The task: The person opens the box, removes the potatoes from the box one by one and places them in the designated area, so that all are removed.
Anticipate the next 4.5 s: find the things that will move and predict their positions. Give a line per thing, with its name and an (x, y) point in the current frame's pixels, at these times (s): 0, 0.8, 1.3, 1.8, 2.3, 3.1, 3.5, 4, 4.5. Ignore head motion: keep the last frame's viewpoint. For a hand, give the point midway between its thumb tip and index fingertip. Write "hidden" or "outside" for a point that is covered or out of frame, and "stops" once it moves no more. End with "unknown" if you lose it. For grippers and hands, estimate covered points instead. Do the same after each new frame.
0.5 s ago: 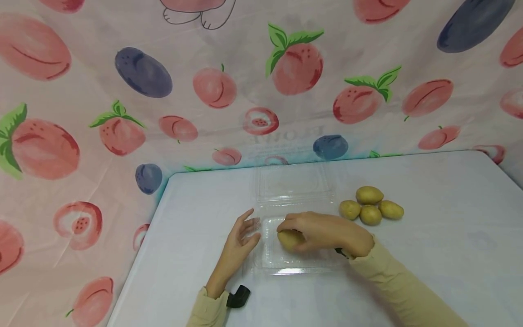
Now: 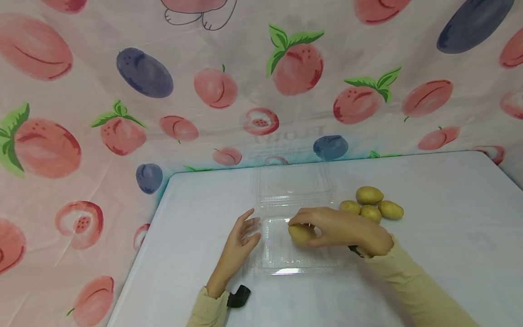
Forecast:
yellow potato: (302, 233) (319, 226) (332, 222) (343, 219) (353, 218) (363, 225) (363, 228) stops
right hand: (299, 235) (316, 229) (328, 225) (340, 223) (350, 224) (358, 225) (359, 230) stops

